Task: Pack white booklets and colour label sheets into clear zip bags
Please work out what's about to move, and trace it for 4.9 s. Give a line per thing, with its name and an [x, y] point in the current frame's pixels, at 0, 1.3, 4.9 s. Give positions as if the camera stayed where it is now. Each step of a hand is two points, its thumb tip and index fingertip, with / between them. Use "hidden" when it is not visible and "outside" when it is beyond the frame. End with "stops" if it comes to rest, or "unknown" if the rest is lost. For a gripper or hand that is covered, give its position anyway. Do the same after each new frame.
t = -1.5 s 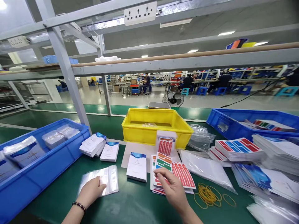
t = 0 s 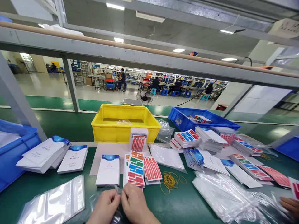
clear zip bag: [110, 208] hidden [143, 206]
left hand: [123, 193]/[114, 203] [128, 222]/outside unknown
right hand: [126, 192]/[126, 200] [116, 182]/[112, 184] [155, 170]/[161, 165]

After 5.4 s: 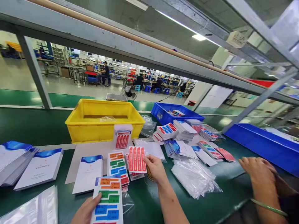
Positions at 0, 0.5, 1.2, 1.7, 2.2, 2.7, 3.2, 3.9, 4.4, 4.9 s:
clear zip bag: [127, 203] hidden hidden outside outside outside outside outside outside outside
white booklet with blue top: [96, 199] [93, 190] [100, 188] [125, 165] [124, 170] hidden hidden hidden hidden hidden
multicolour label sheet: [108, 203] [105, 178] [110, 184] [115, 205] [118, 215] [109, 213] [110, 209] [111, 204] [112, 208] [111, 213]
red label sheet: [137, 159] [107, 201] [110, 208] [118, 183] [118, 191] outside outside outside outside outside
left hand: [108, 191]/[108, 196] [106, 196]/[110, 196] [111, 206]/[117, 203] [112, 213]/[114, 222] [112, 213]/[111, 221] [107, 198]/[106, 207] [107, 199]/[102, 206] [105, 197]/[99, 206] [107, 197]/[101, 207] [108, 202]/[104, 210]
right hand: [143, 156]/[144, 163] [114, 189]/[118, 194] [116, 190]/[116, 181] [127, 171]/[128, 168] [124, 177]/[125, 172] [113, 212]/[112, 213] [115, 200]/[114, 200] [118, 194]/[120, 197] [114, 199]/[116, 202] [115, 201]/[116, 206]

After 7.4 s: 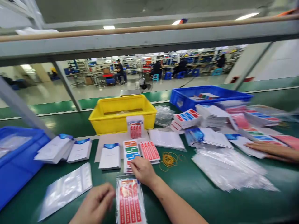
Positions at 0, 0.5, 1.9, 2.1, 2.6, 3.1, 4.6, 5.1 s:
clear zip bag: [67, 189] [68, 187] [124, 189] [118, 190] [122, 194] [121, 200] hidden hidden
white booklet with blue top: [110, 156] [110, 156] [110, 156] [110, 156] [110, 156] [111, 158] [125, 185] [124, 186]
left hand: [104, 183]/[100, 198] [71, 188]/[68, 196] [120, 178]/[115, 184] [117, 172]/[112, 180] [119, 183]/[119, 187] [122, 195]/[121, 202] [118, 176]/[126, 175] [118, 183]/[126, 179]
right hand: [131, 163]/[130, 167] [129, 167]/[128, 172] [126, 171]/[127, 175] [121, 182]/[118, 175] [128, 181]/[137, 185] [112, 169]/[108, 166] [137, 144]/[138, 145] [135, 148]/[133, 145]

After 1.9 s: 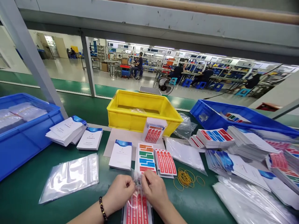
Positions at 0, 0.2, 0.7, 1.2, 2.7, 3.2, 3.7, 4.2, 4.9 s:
clear zip bag: [137, 198] [130, 198] [136, 205] [130, 209] hidden hidden hidden hidden [158, 209]
white booklet with blue top: [121, 154] [121, 154] [121, 154] [121, 154] [138, 193] [138, 195] [139, 196] [138, 194] [128, 175]
multicolour label sheet: [147, 159] [147, 159] [147, 159] [147, 159] [147, 159] [146, 158] [145, 157] [152, 151] [137, 192]
left hand: [133, 183]/[128, 190] [132, 175]/[125, 183] [132, 190]/[131, 194] [133, 204]/[131, 211] [136, 185]/[143, 184] [138, 195]/[145, 191] [138, 197]/[145, 192] [138, 185]/[144, 187] [141, 180]/[141, 182]
right hand: [141, 177]/[141, 183] [135, 189]/[132, 180] [146, 192]/[154, 200] [123, 169]/[120, 164] [154, 149]/[155, 150] [150, 152]/[150, 149] [150, 152]/[150, 149] [163, 144]/[160, 147] [166, 168]/[165, 164]

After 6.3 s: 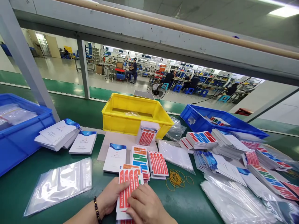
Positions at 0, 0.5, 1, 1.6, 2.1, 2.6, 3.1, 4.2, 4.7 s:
clear zip bag: hidden hidden [132, 209] [138, 209] [137, 203] [133, 208] [132, 211] [135, 215] outside
multicolour label sheet: [132, 167] [133, 178] [158, 156] [153, 161] [138, 174] [134, 193] [134, 196] hidden hidden
red label sheet: [129, 189] [133, 204] [147, 166] [148, 176] [140, 196] [134, 213] [131, 215] [130, 222] outside
left hand: [132, 180]/[138, 180] [138, 194]/[139, 186] [130, 198]/[134, 205] [133, 195]/[133, 203] [134, 187]/[131, 194] [134, 184]/[129, 187] [133, 185]/[129, 189] [110, 177]/[113, 167] [72, 186]/[66, 194]
right hand: [131, 204]/[129, 203] [136, 181]/[132, 171] [159, 162]/[158, 160] [152, 166]/[151, 166] [140, 180]/[138, 177] [139, 191]/[139, 184] [137, 185]/[139, 189] outside/[116, 193] outside/[113, 198]

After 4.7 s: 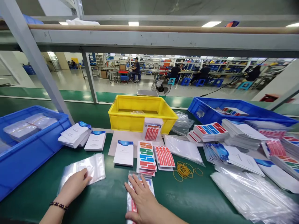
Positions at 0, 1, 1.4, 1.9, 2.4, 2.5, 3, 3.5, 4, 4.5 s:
clear zip bag: [84, 172] [120, 183] [133, 190] [134, 190] [130, 199] [129, 200] [151, 192] stops
white booklet with blue top: [124, 152] [124, 152] [124, 152] [124, 152] [123, 152] [124, 153] [127, 185] [139, 187] [138, 188] [129, 176]
multicolour label sheet: [146, 156] [146, 156] [146, 156] [146, 156] [146, 156] [146, 156] [146, 156] [145, 154] [150, 168] [139, 182]
left hand: [90, 175]/[86, 181] [131, 174]/[128, 184] [132, 181]/[126, 191] [126, 178]/[129, 179] [125, 191]/[118, 203] [127, 191]/[118, 204] [121, 180]/[125, 181] [137, 180]/[144, 183] [133, 170]/[142, 179] [137, 177]/[142, 182]
right hand: [126, 221]/[124, 185] [130, 185]/[127, 179] [136, 177]/[137, 185] [134, 184]/[132, 190] [128, 170]/[124, 163] [127, 167]/[124, 161] [140, 162]/[137, 162] [150, 149]/[150, 146] [156, 151]/[157, 157] [164, 153]/[162, 156]

